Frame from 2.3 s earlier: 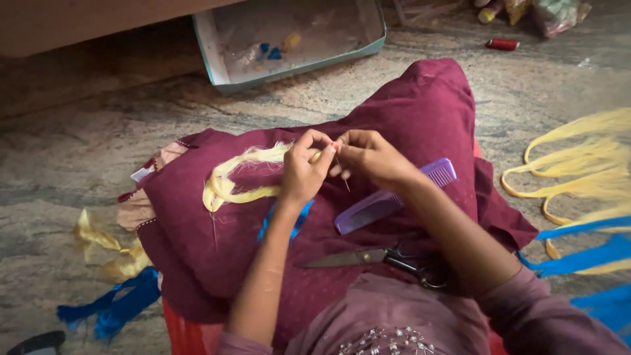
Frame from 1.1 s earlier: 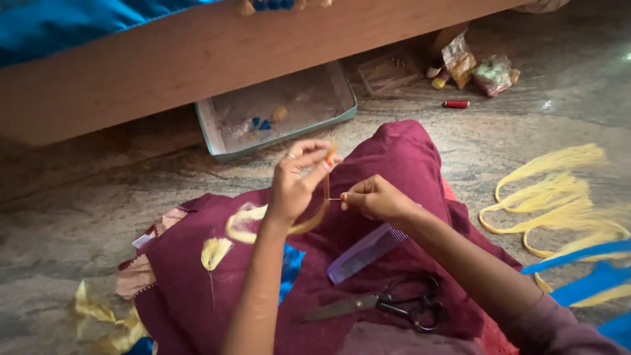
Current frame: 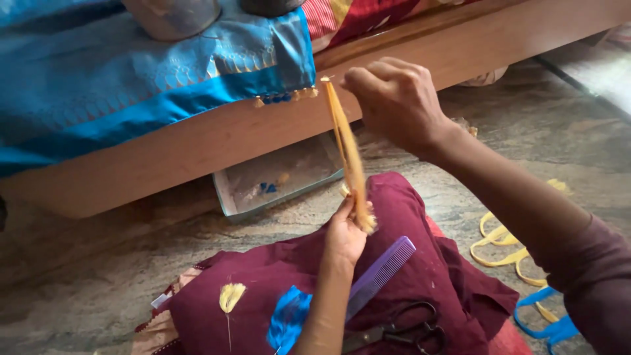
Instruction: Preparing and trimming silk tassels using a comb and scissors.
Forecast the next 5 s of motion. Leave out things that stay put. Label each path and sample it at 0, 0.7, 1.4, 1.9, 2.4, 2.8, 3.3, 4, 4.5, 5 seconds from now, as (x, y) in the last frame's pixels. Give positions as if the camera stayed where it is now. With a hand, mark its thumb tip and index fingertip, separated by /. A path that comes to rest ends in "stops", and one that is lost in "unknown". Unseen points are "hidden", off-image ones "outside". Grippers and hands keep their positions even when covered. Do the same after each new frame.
yellow silk thread bundle on a needle: (350, 158) (355, 130) (373, 197) (407, 170) (404, 190) (395, 201) (390, 206) (388, 206) (382, 207) (379, 212)
purple comb: (380, 276) (380, 276) (380, 276) (370, 280) (402, 218) (425, 193) (456, 197) (412, 202) (415, 189) (422, 199)
left hand: (348, 197)/(355, 194) (362, 200)/(374, 195) (351, 154)/(354, 145) (396, 98)/(406, 93) (384, 197)/(394, 194) (367, 223)/(376, 221) (357, 224)/(365, 223) (355, 227)/(363, 227) (351, 227)/(359, 225) (347, 233)/(355, 230)
right hand: (347, 86)/(354, 87) (351, 69)/(355, 68) (354, 142)/(364, 135) (375, 274)/(371, 264) (418, 248)/(415, 239) (425, 216)/(429, 213) (456, 193)/(458, 178) (417, 220)/(413, 209) (421, 210)/(417, 183) (418, 216)/(398, 193)

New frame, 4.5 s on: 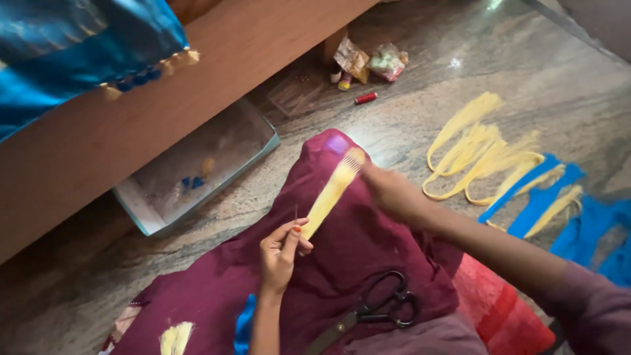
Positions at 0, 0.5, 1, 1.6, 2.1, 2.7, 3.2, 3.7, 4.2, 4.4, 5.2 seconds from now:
yellow silk thread bundle on a needle: (330, 194) (328, 198) (323, 198) (321, 201) (319, 205) (321, 202) (326, 204) (320, 221) (294, 194) (281, 163) (227, 184)
purple comb: (363, 163) (375, 171) (369, 174) (341, 190) (351, 184) (353, 164) (371, 147) (293, 318) stops
left hand: (299, 228)/(309, 221) (297, 234)/(305, 225) (285, 240)/(293, 230) (279, 246)/(284, 237) (283, 246)/(280, 239) (286, 248)/(283, 242) (288, 250)/(286, 245) (281, 223)/(291, 214) (156, 130)/(153, 120) (155, 117)/(166, 115) (145, 122)/(164, 126)
right hand: (374, 184)/(364, 153) (372, 190)/(344, 170) (372, 181)/(353, 150) (361, 205)/(343, 190) (373, 187)/(347, 174) (377, 175)/(349, 160) (382, 161)/(372, 132) (307, 219)/(298, 207) (208, 144)/(204, 141) (208, 151)/(206, 150) (181, 133)/(180, 135)

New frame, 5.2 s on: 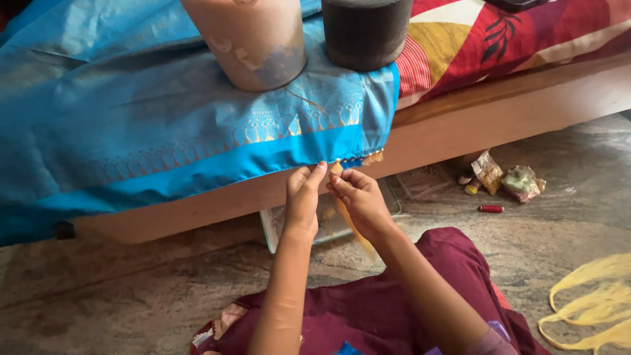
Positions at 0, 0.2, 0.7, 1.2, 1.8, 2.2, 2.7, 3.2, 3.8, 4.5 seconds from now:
yellow silk thread bundle on a needle: (353, 225) (352, 224) (350, 222) (347, 219) (344, 214) (350, 225) (351, 220) (352, 215) (368, 201) (364, 200)
left hand: (321, 164)/(330, 170) (321, 165)/(330, 170) (321, 164)/(330, 169) (321, 165)/(329, 172) (323, 165)/(329, 166) (323, 158)/(335, 166) (329, 161)/(333, 169) (339, 164)/(331, 161) (349, 154)/(353, 160) (343, 162)/(352, 159)
right hand: (335, 177)/(332, 178) (335, 177)/(332, 178) (334, 177)/(330, 179) (334, 176)/(331, 177) (334, 170)/(328, 167) (339, 176)/(335, 176) (344, 167)/(355, 149) (360, 159)/(348, 161) (352, 135)/(346, 132) (351, 130)/(347, 132)

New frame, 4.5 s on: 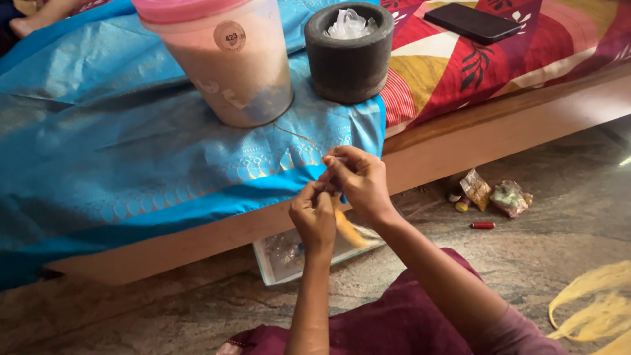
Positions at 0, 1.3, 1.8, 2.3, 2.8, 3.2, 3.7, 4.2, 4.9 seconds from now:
yellow silk thread bundle on a needle: (347, 229) (346, 128) (346, 119) (369, 167) (338, 239) (328, 220) (327, 226) (332, 212) (333, 217)
purple comb: outside outside outside outside outside outside outside outside (410, 255)
left hand: (324, 191)/(333, 187) (327, 197)/(345, 188) (328, 195)/(344, 190) (333, 196)/(328, 181) (325, 188)/(315, 192) (318, 191)/(307, 197) (310, 189)/(313, 187) (318, 183)/(325, 186) (314, 181)/(323, 183)

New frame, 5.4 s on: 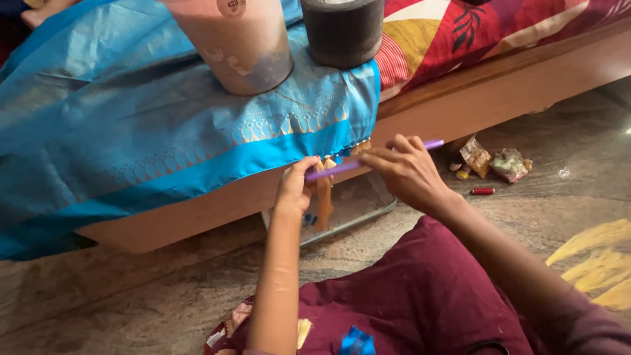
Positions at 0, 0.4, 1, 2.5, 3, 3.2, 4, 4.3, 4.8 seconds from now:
yellow silk thread bundle on a needle: (323, 195) (331, 193) (322, 197) (323, 202) (322, 208) (327, 199) (332, 201) stops
purple comb: (375, 161) (372, 169) (384, 195) (419, 297) (421, 308) stops
left hand: (314, 158)/(319, 160) (312, 157)/(319, 158) (313, 163)/(319, 163) (316, 166)/(326, 173) (316, 175)/(319, 177) (311, 175)/(312, 169) (308, 166)/(314, 168) (312, 168)/(318, 171) (302, 162)/(310, 169)
right hand: (380, 168)/(361, 159) (385, 173)/(365, 165) (391, 200)/(377, 187) (422, 278)/(404, 270) (316, 163)/(314, 171) (315, 166)/(308, 174) (324, 175)/(316, 185) stops

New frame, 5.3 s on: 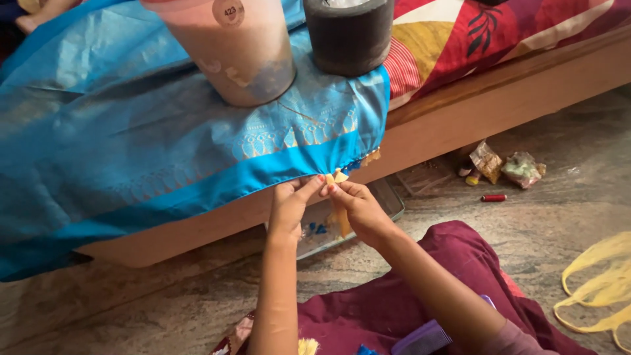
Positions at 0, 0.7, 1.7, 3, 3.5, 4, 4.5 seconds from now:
yellow silk thread bundle on a needle: (340, 211) (334, 211) (340, 204) (330, 203) (332, 201) (334, 205) (333, 199)
purple comb: (441, 329) (441, 329) (441, 329) (381, 176) (403, 250) (440, 318) (440, 318)
left hand: (320, 177)/(324, 181) (328, 178)/(333, 187) (322, 169)/(330, 171) (317, 165)/(324, 167) (319, 166)/(327, 170) (325, 174)/(330, 171) (324, 172)/(331, 176)
right hand: (332, 184)/(322, 196) (332, 183)/(327, 186) (381, 266)/(381, 258) (367, 189)/(350, 179) (406, 257)/(401, 258) (325, 162)/(324, 168) (329, 181)/(319, 184)

